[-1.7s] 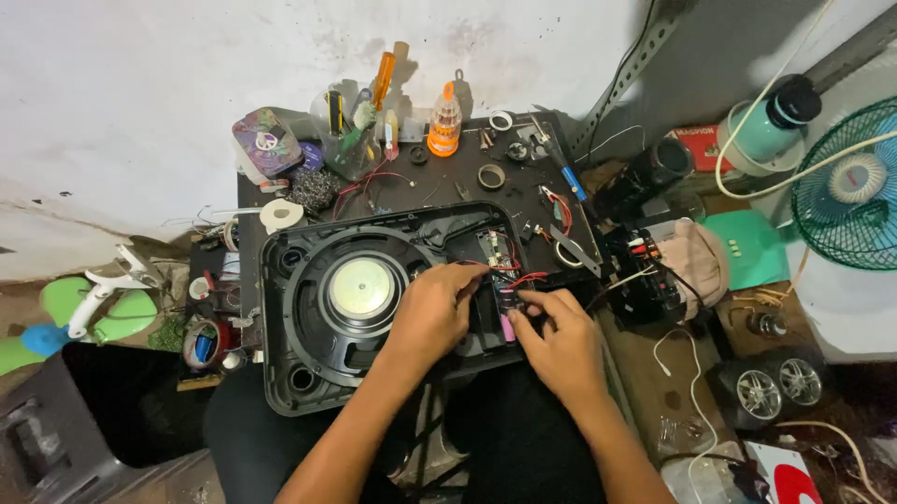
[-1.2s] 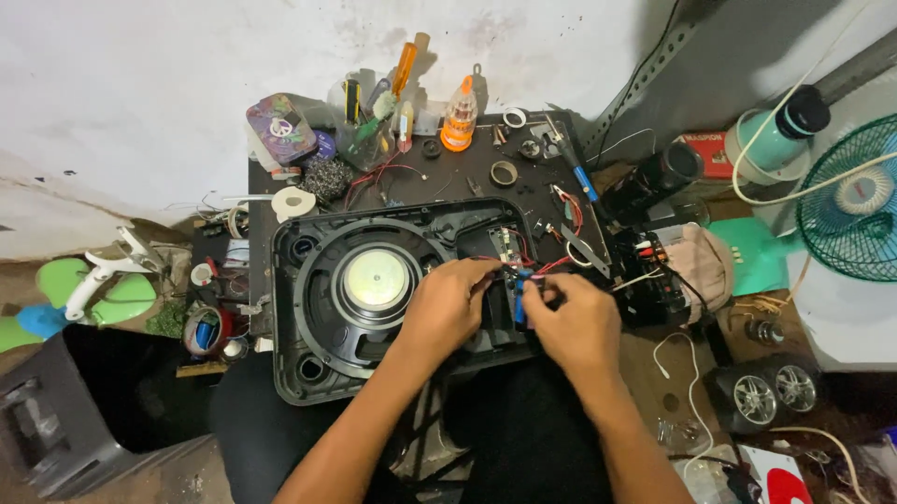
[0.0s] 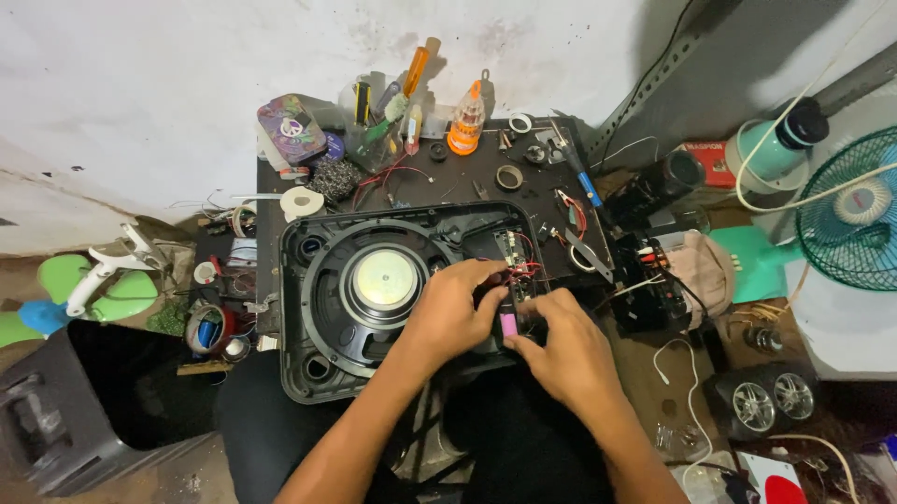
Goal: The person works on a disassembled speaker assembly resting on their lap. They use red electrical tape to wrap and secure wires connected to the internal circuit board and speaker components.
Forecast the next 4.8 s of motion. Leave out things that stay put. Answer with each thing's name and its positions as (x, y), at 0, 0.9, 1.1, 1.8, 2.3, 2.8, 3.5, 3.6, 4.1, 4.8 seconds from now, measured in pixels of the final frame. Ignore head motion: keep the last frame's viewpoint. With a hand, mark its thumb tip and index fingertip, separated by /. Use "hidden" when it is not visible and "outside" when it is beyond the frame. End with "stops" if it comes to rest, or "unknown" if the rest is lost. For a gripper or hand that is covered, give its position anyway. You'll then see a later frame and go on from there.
pink and blue battery pack: (507, 314) (509, 316) (511, 317) (511, 320) (514, 307) (510, 298) (511, 299) (511, 299) (515, 297) (501, 210)
left hand: (502, 288)/(507, 262) (511, 349)/(512, 251) (512, 353)/(517, 254) (512, 317)/(515, 266) (488, 286)/(511, 256) (478, 285)/(493, 266) (476, 285)/(501, 266) (457, 273)/(484, 251) (429, 253)/(420, 234) (426, 251)/(417, 235)
right hand: (514, 347)/(521, 314) (543, 314)/(545, 302) (547, 309)/(548, 298) (519, 307)/(522, 303) (519, 307)/(523, 298) (505, 313)/(524, 295) (496, 301)/(523, 296) (495, 301)/(521, 298) (500, 298)/(521, 301) (504, 199)/(515, 213)

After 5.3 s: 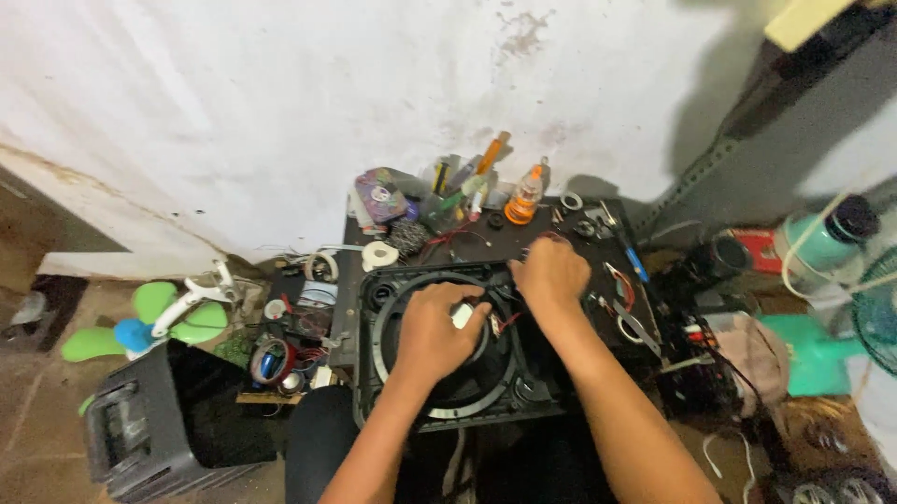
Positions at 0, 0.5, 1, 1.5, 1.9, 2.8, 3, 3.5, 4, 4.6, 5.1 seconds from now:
black speaker panel assembly: (462, 346) (474, 347) (475, 344) (473, 336) (538, 332) (521, 330) (508, 333) (494, 351) stops
red tape roll: (271, 363) (271, 363) (271, 363) (271, 363) (288, 358) (276, 331) (275, 316) (457, 368) (504, 446) (497, 438) (495, 444)
left hand: (484, 305)/(480, 293) (480, 299)/(478, 288) (357, 337)/(355, 336) (350, 330)/(349, 328) (248, 344)/(256, 337) (260, 359)/(266, 350) (253, 352)/(259, 341) (415, 415)/(433, 423) (509, 490)/(508, 449) (523, 472)/(500, 407) (532, 464)/(536, 436)
right hand: (518, 265)/(536, 267) (531, 265)/(541, 263) (611, 341)/(613, 337) (586, 318)/(581, 328) (609, 318)/(612, 334) (614, 323)/(616, 321) (611, 323)/(611, 325) (603, 366)/(610, 336) (545, 475)/(538, 462) outside/(532, 480) (558, 499)/(544, 473)

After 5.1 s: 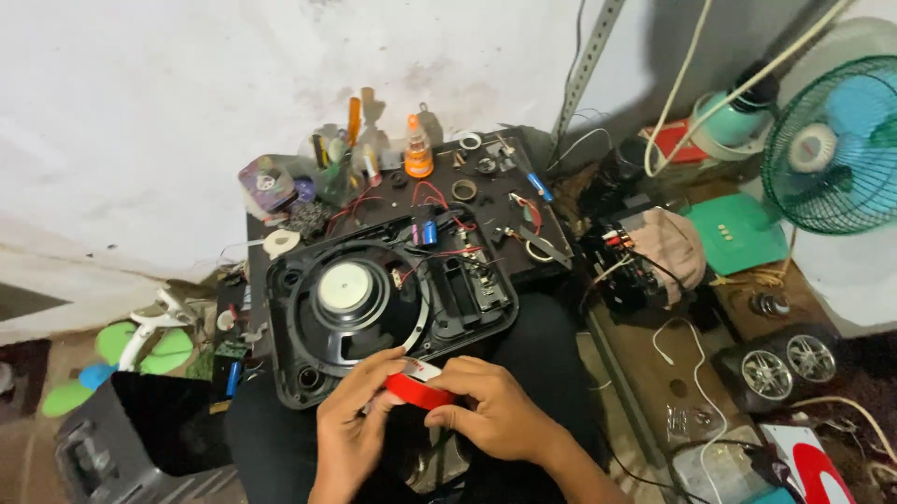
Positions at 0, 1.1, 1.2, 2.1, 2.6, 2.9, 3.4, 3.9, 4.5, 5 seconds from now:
red tape roll: (418, 385) (439, 360) (441, 359) (442, 363) (457, 359) (465, 355) (467, 349) (474, 332) (478, 323) (456, 349)
left hand: (396, 390)/(406, 366) (406, 375)/(410, 344) (408, 375)/(412, 348) (396, 367)/(402, 377) (419, 365)/(421, 370) (433, 370)/(437, 372) (461, 371)/(445, 376) (460, 367)/(462, 369) (463, 365)/(462, 364) (451, 357)/(461, 362)
right hand: (424, 414)/(419, 396) (444, 401)/(443, 379) (444, 403)/(446, 380) (448, 405)/(444, 381) (453, 398)/(452, 375) (456, 382)/(459, 367) (472, 387)/(466, 370) (472, 371)/(471, 352) (470, 367)/(467, 349) (509, 326)/(505, 310)

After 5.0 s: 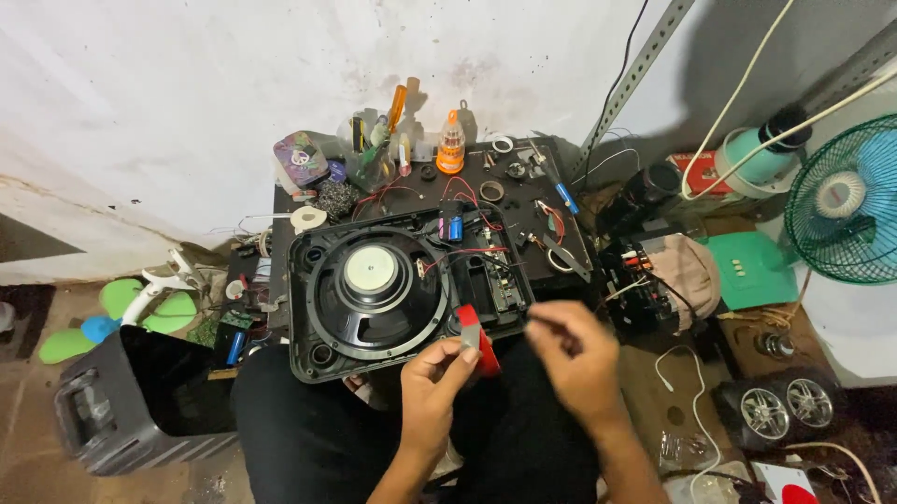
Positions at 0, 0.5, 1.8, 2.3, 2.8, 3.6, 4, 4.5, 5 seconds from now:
red tape roll: (478, 343) (478, 346) (487, 343) (492, 344) (492, 347) (479, 358) (472, 364) stops
metal cutter blade: (566, 258) (566, 253) (528, 351) (516, 355) (504, 358) (574, 292) (581, 257) stops
cut strip of grey tape with red backing: hidden hidden hidden hidden hidden (478, 366) (474, 385) (471, 388) (478, 386)
left hand: (472, 350)/(481, 356) (472, 352)/(481, 358) (488, 356)/(498, 360) (500, 364)/(500, 361) (502, 368)/(506, 362) (478, 382)/(480, 386) (475, 394)/(474, 396) (470, 402)/(470, 393) (478, 399)/(476, 383)
right hand: (532, 327)/(530, 311) (570, 266)/(578, 255) (547, 347)/(543, 358) (530, 351)/(530, 359) (517, 357)/(515, 369) (600, 299)/(593, 310) (591, 265)/(587, 262) (587, 262)/(589, 259) (539, 289)/(536, 283)

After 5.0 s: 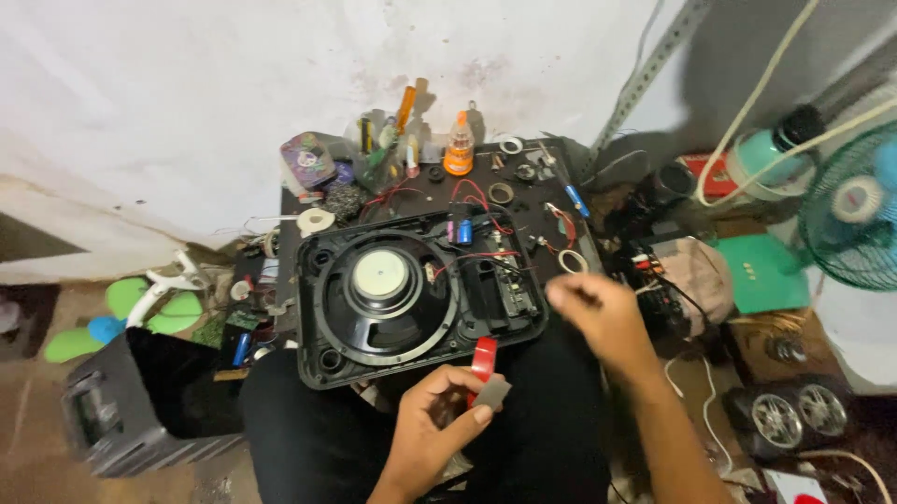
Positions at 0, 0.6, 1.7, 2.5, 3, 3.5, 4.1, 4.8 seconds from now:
red tape roll: (482, 368) (458, 369) (300, 145) (302, 153) stops
cut strip of grey tape with red backing: (491, 395) (493, 378) (518, 297) (486, 312) (512, 338) (507, 361) (502, 364) (497, 353)
left hand: (491, 408)/(488, 392) (482, 400)/(475, 378) (295, 176)/(310, 162) (440, 323)/(440, 301) (465, 374)/(462, 362) (517, 382)/(514, 375) (514, 378)/(511, 377) (495, 374)/(500, 357)
right hand: (551, 294)/(548, 288) (507, 357)/(506, 373) (534, 286)/(528, 295) (508, 306)/(497, 304) (537, 338)/(529, 336) (526, 360)/(520, 370) (520, 361)/(516, 373) (514, 363)/(502, 357)

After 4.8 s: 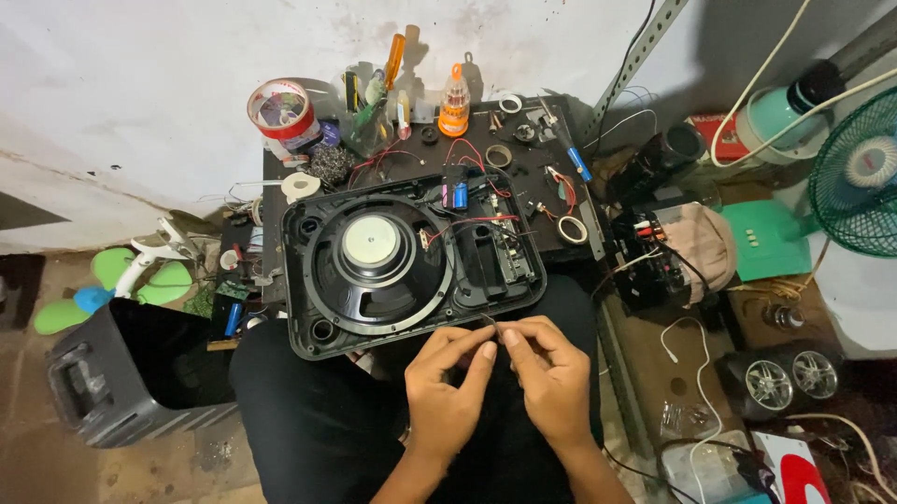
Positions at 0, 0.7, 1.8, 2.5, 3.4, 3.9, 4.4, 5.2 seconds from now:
cut strip of grey tape with red backing: (492, 323) (491, 318) (482, 338) (491, 323) (496, 327) (500, 319) (491, 255) (489, 255)
left hand: (490, 345)/(495, 328) (486, 353)/(494, 326) (465, 346)/(484, 345) (480, 361)/(492, 331) (479, 349)/(492, 337) (494, 330)/(501, 321) (484, 317)/(477, 285) (486, 315)/(479, 284)
right hand: (510, 334)/(497, 328) (499, 338)/(496, 334) (494, 344)/(493, 328) (504, 343)/(499, 335) (511, 334)/(503, 316) (508, 318)/(507, 319) (499, 254)/(496, 251) (492, 253)/(492, 252)

